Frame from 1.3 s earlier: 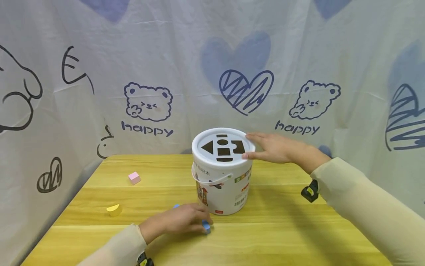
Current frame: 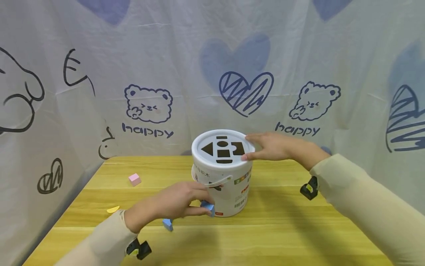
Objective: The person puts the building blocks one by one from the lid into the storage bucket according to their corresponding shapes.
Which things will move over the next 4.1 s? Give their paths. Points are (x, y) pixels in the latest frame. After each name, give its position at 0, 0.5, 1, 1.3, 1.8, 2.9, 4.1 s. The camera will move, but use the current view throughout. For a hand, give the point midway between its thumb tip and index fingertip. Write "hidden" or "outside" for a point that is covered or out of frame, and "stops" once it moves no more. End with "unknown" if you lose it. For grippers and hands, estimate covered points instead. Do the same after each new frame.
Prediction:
small blue rectangular block: (209, 209) (211, 178) (215, 149) (217, 138) (221, 129) hidden hidden
left hand: (210, 207) (214, 177) (217, 147) (218, 137) (223, 128) (222, 134) (194, 155)

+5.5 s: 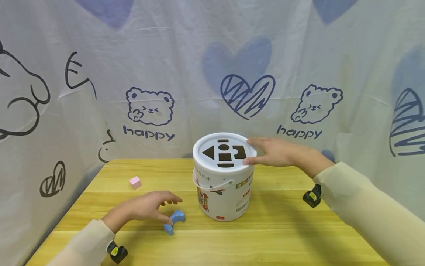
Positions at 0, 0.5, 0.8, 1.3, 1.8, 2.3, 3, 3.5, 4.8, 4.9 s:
blue arch block: (175, 219) (175, 219) (173, 220) (172, 216) (172, 203) (172, 189) (188, 156) (214, 142) (241, 147) (241, 148)
left hand: (178, 208) (176, 215) (176, 217) (175, 213) (175, 200) (175, 184) (192, 154) (215, 141) (242, 146) (242, 147)

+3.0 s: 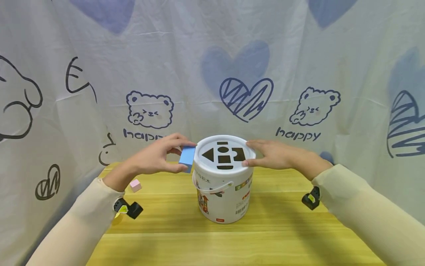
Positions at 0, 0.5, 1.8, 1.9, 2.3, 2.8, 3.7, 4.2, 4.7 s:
blue arch block: (187, 158) (212, 144) (239, 149) (240, 150) (239, 151) hidden hidden hidden hidden
left hand: (191, 156) (214, 143) (241, 148) (242, 149) (242, 152) (236, 147) (195, 147) (160, 163) (140, 184)

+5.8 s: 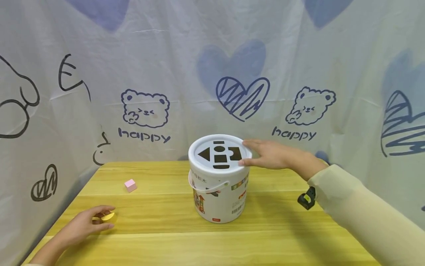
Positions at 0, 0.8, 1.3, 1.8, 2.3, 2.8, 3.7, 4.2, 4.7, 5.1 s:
yellow semicircle block: (109, 218) (113, 217) (121, 207) (131, 198) (144, 185) (168, 166) (206, 153) (220, 158) (225, 163) hidden
left hand: (120, 211) (123, 211) (132, 202) (141, 195) (152, 181) (174, 165) (210, 153) (221, 157) (224, 164) (222, 163)

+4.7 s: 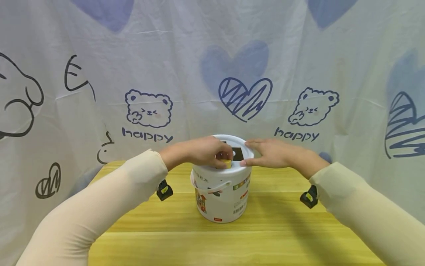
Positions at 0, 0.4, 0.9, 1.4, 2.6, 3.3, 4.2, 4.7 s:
left hand: (226, 164) (224, 163) (211, 152) (185, 149) (148, 164) (138, 180) (135, 180) (141, 172)

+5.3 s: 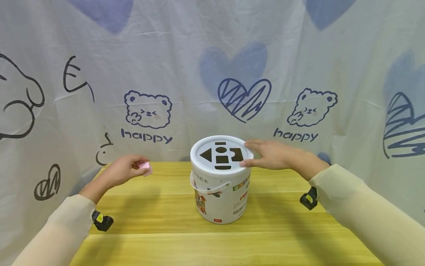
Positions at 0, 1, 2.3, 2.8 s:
pink cube block: (145, 168) (181, 144) (222, 151) (223, 157)
left hand: (151, 165) (185, 145) (224, 149) (224, 155)

